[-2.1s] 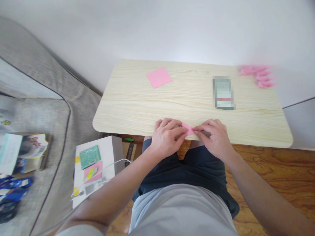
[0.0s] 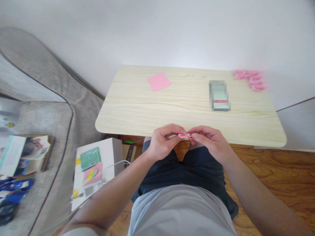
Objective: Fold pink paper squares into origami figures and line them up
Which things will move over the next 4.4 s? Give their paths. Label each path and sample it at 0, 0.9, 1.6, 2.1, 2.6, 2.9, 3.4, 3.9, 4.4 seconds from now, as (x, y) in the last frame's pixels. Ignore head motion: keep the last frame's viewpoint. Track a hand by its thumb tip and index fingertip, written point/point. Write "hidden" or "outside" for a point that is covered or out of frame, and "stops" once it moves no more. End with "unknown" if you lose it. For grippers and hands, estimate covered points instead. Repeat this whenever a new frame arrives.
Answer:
partly folded pink origami paper: (185, 136) (189, 132) (189, 130) stops
left hand: (185, 137)/(186, 136) (189, 138)/(187, 129) (189, 136)/(187, 128) (190, 138)/(188, 128) (191, 138)/(189, 128) (187, 134)/(187, 129) (183, 134)/(184, 131) (182, 134)/(184, 135) (181, 133)/(183, 135)
right hand: (192, 136)/(188, 133) (194, 135)/(192, 129) (195, 135)/(195, 126) (194, 134)/(193, 130) (195, 132)/(193, 130) (192, 132)/(192, 130) (190, 133)/(190, 133) (191, 134)/(190, 132) (196, 133)/(194, 134)

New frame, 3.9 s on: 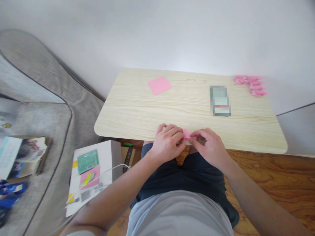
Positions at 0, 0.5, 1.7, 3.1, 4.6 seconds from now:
left hand: (182, 139)/(185, 140) (181, 138)/(184, 140) (186, 137)/(186, 139) (175, 139)/(184, 140) (176, 146)/(183, 146)
right hand: (192, 139)/(191, 138) (197, 138)/(194, 139) (195, 138)/(194, 139) (191, 135)/(194, 134) (196, 148)/(192, 144)

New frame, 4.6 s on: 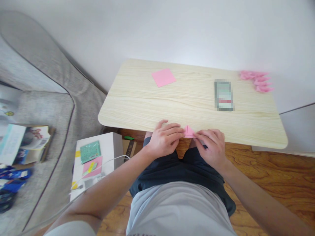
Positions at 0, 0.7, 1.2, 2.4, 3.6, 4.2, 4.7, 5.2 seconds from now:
partly folded pink origami paper: (188, 132) (191, 136) (191, 136) (193, 135) (191, 121) (190, 129) (189, 126) (190, 126)
left hand: (178, 137)/(186, 137) (187, 134)/(187, 133) (186, 131)/(188, 132) (191, 135)/(192, 133) (193, 126)/(185, 119) (188, 124)/(191, 126) (186, 129)/(183, 129) (185, 126)/(183, 128)
right hand: (198, 140)/(194, 136) (199, 135)/(199, 132) (201, 136)/(200, 134) (201, 135)/(201, 134) (197, 130)/(199, 129) (198, 133)/(196, 129) (196, 129)/(196, 131) (195, 128)/(198, 131)

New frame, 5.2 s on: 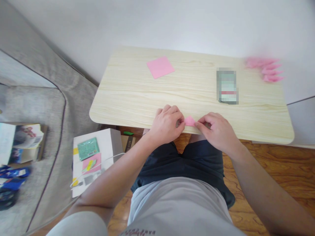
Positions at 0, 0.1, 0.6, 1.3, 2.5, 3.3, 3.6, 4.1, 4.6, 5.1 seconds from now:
partly folded pink origami paper: (190, 121) (189, 121) (189, 122) (189, 121) (189, 122) (189, 126) (187, 132) (198, 107) (191, 65) (189, 67)
left hand: (184, 122)/(182, 124) (184, 122)/(181, 124) (184, 121)/(181, 123) (183, 122)/(182, 121) (180, 122)/(184, 124) (181, 137)/(186, 131) (180, 138)/(185, 138) (199, 108)/(194, 107) (192, 64)/(191, 69) (187, 67)/(187, 69)
right hand: (196, 124)/(199, 127) (196, 123)/(199, 126) (197, 123)/(200, 126) (196, 124)/(201, 125) (187, 139)/(187, 124) (192, 143)/(193, 129) (193, 142)/(192, 135) (205, 108)/(202, 107) (196, 67)/(194, 72) (194, 69)/(192, 68)

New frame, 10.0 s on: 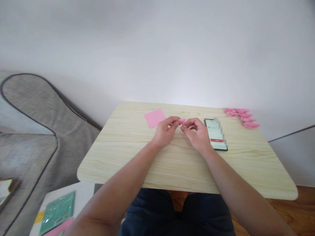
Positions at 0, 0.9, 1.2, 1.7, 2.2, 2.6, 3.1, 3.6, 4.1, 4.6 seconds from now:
right hand: (183, 126)/(185, 125) (187, 124)/(185, 127) (186, 124)/(185, 127) (185, 124)/(185, 125) (185, 126)/(181, 123) (178, 132)/(176, 123) (178, 134)/(177, 123) (177, 135)/(175, 125) (182, 126)/(180, 124) (186, 125)/(183, 125)

